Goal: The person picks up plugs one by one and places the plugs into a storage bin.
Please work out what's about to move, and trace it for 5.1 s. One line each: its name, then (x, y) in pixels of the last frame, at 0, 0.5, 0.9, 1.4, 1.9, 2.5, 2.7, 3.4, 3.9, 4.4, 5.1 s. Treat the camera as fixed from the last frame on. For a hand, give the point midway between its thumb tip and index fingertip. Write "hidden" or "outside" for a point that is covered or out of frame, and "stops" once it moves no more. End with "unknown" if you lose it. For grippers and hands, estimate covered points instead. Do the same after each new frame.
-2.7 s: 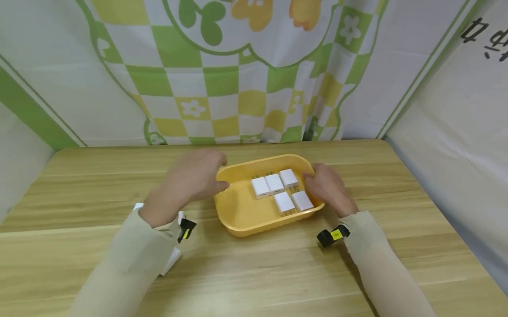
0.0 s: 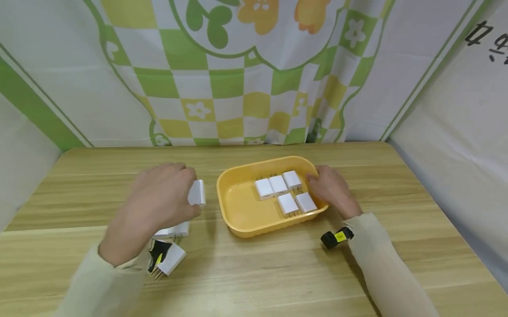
white plug: (195, 193) (240, 174) (258, 174) (251, 194) (250, 198) (252, 199) (252, 199) (256, 195) (254, 190) stops
left hand: (189, 201) (227, 181) (246, 178) (249, 188) (245, 192) (248, 191) (249, 192) (254, 185) (230, 184) (193, 199) (161, 222)

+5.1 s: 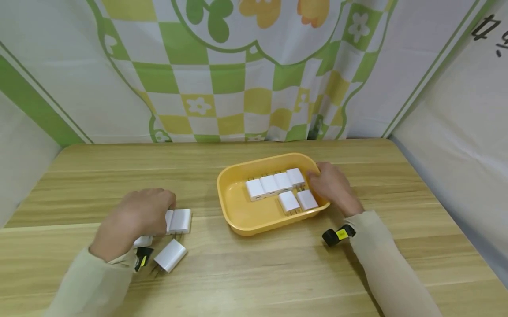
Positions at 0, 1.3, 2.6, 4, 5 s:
white plug: (167, 221) (179, 209) (243, 196) (243, 199) (238, 192)
left hand: (161, 220) (176, 210) (237, 191) (236, 192) (224, 189)

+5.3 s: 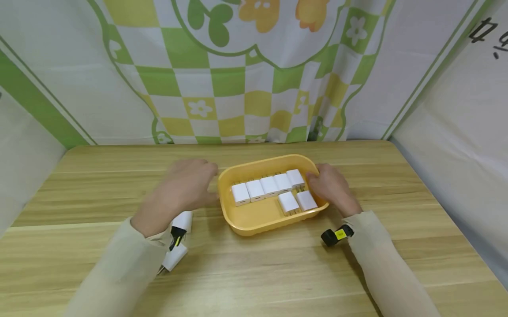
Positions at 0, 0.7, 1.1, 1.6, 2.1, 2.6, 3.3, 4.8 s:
white plug: (183, 221) (183, 221) (184, 221) (183, 218) (183, 209) (199, 203) (257, 187) (269, 200)
left hand: (210, 189) (182, 217) (180, 222) (180, 219) (181, 211) (197, 204) (243, 191) (258, 195)

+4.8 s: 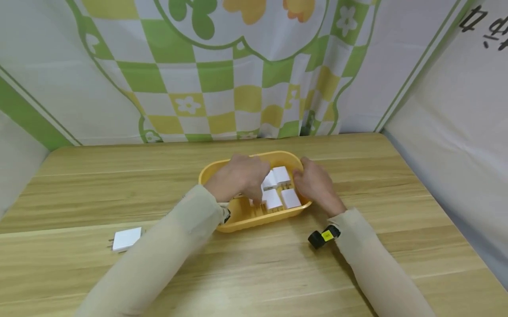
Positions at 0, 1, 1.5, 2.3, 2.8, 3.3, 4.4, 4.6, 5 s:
left hand: (250, 193) (255, 202) (257, 203) (248, 188) (196, 197) (147, 220) (138, 218) unknown

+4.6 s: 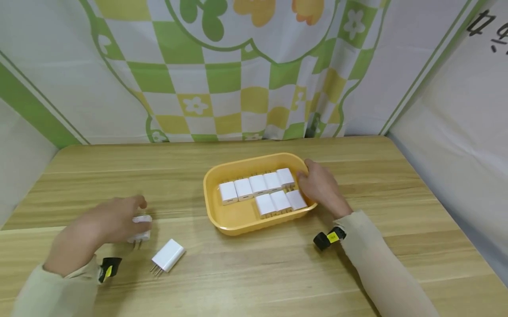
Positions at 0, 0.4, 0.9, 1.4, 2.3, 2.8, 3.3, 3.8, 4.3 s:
white plug: (142, 228) (143, 228) (157, 212) (203, 202) (250, 202) (253, 206) stops

